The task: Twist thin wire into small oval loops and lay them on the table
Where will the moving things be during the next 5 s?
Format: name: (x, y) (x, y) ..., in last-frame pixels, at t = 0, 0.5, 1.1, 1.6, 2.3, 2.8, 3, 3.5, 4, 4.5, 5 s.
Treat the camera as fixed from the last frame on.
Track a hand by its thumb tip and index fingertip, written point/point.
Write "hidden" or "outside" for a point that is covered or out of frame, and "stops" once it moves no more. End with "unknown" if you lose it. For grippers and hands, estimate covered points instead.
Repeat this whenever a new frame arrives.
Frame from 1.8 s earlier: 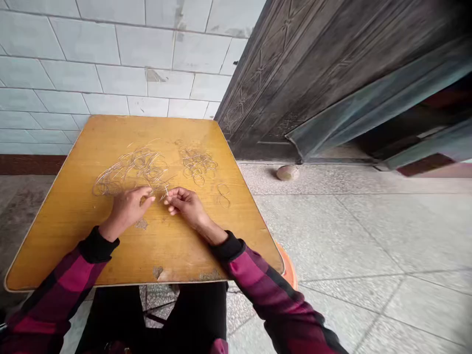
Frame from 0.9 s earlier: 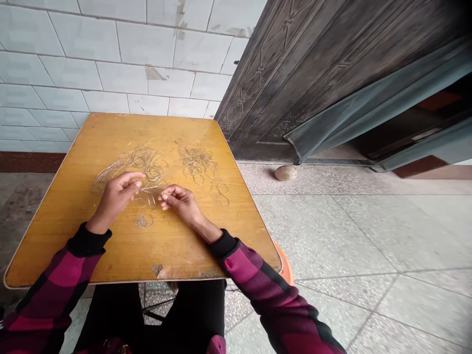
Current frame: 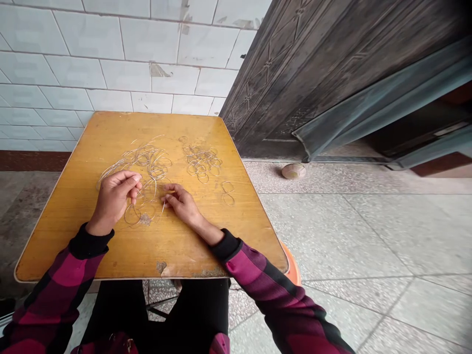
thin silver wire piece: (150, 189) (168, 191) (171, 197) (165, 199) (162, 207) (157, 204) (161, 207) (164, 201) (164, 203) (166, 207) (163, 207)
left hand: (141, 178)/(140, 181) (154, 190)/(152, 189) (167, 206)/(168, 201) (167, 199)/(167, 200) (165, 201)/(161, 200) (158, 191)/(155, 194) (159, 194)/(160, 200) (160, 202)/(164, 207) (161, 203)/(161, 214) (162, 207)/(163, 216) (158, 202)/(159, 210)
right hand: (165, 196)/(164, 189) (174, 196)/(174, 177) (174, 198)/(167, 191) (167, 206)/(158, 198) (165, 215)/(156, 210) (167, 222)/(160, 218) (174, 216)/(170, 210) (173, 201)/(167, 193) (179, 211)/(165, 196) (179, 216)/(169, 205) (171, 210)/(167, 205)

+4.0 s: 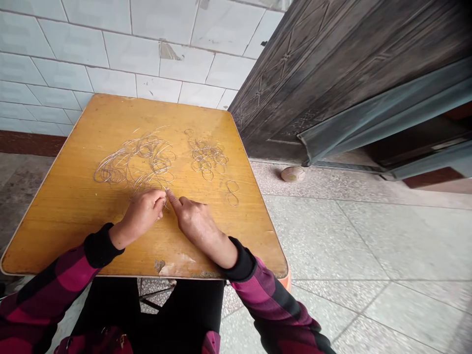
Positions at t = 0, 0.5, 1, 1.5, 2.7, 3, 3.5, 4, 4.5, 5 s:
thin silver wire piece: (165, 199) (167, 203) (164, 203) (166, 200) (167, 198) (168, 199) (168, 197) (169, 198) (171, 198) (178, 198)
left hand: (162, 198)/(162, 211) (163, 202)/(164, 213) (159, 197)/(160, 206) (161, 200)/(159, 211) (167, 200)/(166, 207) (166, 198)/(166, 202) (164, 193)/(164, 196) (164, 192)/(164, 195) (167, 192)/(166, 194) (170, 203)/(171, 207)
right hand: (181, 208)/(167, 191) (180, 213)/(169, 201) (173, 206)/(168, 200) (177, 203)/(169, 202) (176, 203)/(169, 203) (175, 202)/(170, 201) (174, 200)/(172, 198) (177, 201)/(174, 194) (179, 194)/(176, 195) (186, 195)/(184, 198)

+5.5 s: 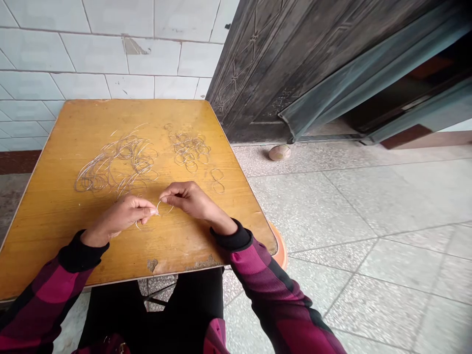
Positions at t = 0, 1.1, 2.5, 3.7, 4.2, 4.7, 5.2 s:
thin silver wire piece: (160, 205) (145, 193) (142, 196) (145, 192) (144, 193) (142, 198) (143, 200)
left hand: (156, 209)/(147, 223) (142, 188)/(139, 195) (140, 190)/(139, 198) (143, 186)/(145, 192) (142, 187)/(145, 184) (143, 195)/(142, 175) (146, 197)/(144, 179)
right hand: (162, 199)/(159, 202) (150, 205)/(151, 200) (140, 214)/(144, 207) (146, 204)/(149, 207) (147, 203)/(154, 210) (150, 214)/(152, 219) (150, 210)/(152, 217)

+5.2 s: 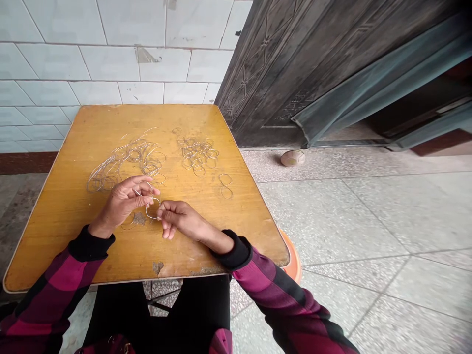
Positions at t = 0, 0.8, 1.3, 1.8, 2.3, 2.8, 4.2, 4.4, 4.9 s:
thin silver wire piece: (150, 202) (155, 203) (157, 204) (163, 198) (165, 197) (160, 211) (169, 199) stops
left hand: (154, 199)/(153, 182) (155, 199)/(154, 181) (158, 200)/(158, 184) (162, 205)/(163, 198) (164, 204)/(162, 208) (155, 194)/(157, 203) (163, 206)/(158, 215) stops
right hand: (157, 213)/(159, 219) (157, 206)/(156, 207) (159, 201)/(157, 201) (166, 194)/(167, 199) (167, 192)/(169, 197) (156, 211)/(163, 217) (170, 192)/(168, 179) (169, 196)/(163, 195) (174, 195)/(166, 196)

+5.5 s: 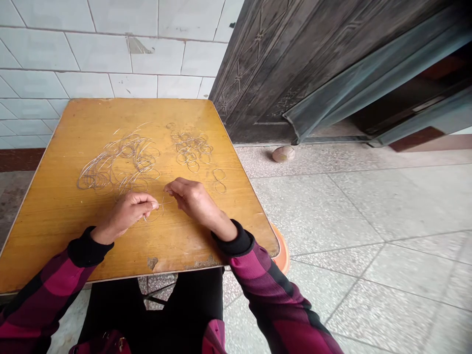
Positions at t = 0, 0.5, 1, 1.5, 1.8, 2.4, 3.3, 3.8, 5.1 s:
thin silver wire piece: (163, 200) (163, 200) (162, 197) (161, 202) (163, 203) (165, 207) (165, 206) (165, 206) (152, 190)
left hand: (157, 204)/(154, 212) (159, 205)/(155, 212) (158, 203)/(155, 212) (157, 202)/(154, 211) (158, 203)/(154, 212) (161, 209)/(160, 217) (159, 205)/(158, 213) (161, 206)/(160, 212) (145, 185)/(143, 190)
right hand: (174, 189)/(165, 195) (169, 191)/(164, 199) (171, 189)/(165, 186) (162, 195)/(161, 197) (163, 197)/(164, 201) (166, 205)/(169, 209) (164, 204)/(168, 207) (163, 203)/(164, 203) (156, 197)/(159, 203)

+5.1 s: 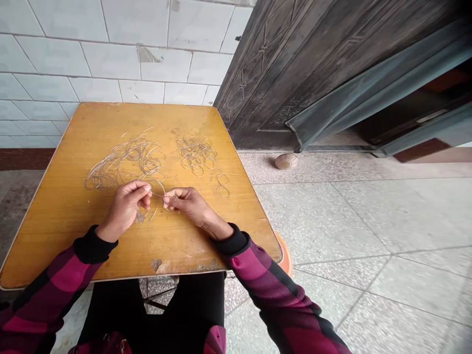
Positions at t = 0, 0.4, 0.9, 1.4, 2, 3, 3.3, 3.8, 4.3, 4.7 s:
thin silver wire piece: (159, 192) (161, 194) (160, 194) (159, 196) (159, 196) (156, 197) (157, 197) (158, 193) (185, 179) (245, 187)
left hand: (152, 187)/(149, 192) (155, 196)/(161, 189) (154, 196)/(156, 198) (153, 198)/(153, 203) (154, 198)/(154, 206) (152, 194)/(155, 199) (152, 195)/(156, 197) (151, 193)/(159, 187) (149, 190)/(156, 178) (151, 192)/(158, 182)
right hand: (162, 199)/(165, 205) (160, 201)/(161, 205) (157, 201)/(158, 205) (156, 202)/(157, 205) (157, 203)/(157, 206) (156, 212)/(157, 212) (155, 209)/(155, 211) (159, 199)/(157, 206) (185, 189)/(182, 191) (242, 195)/(242, 194)

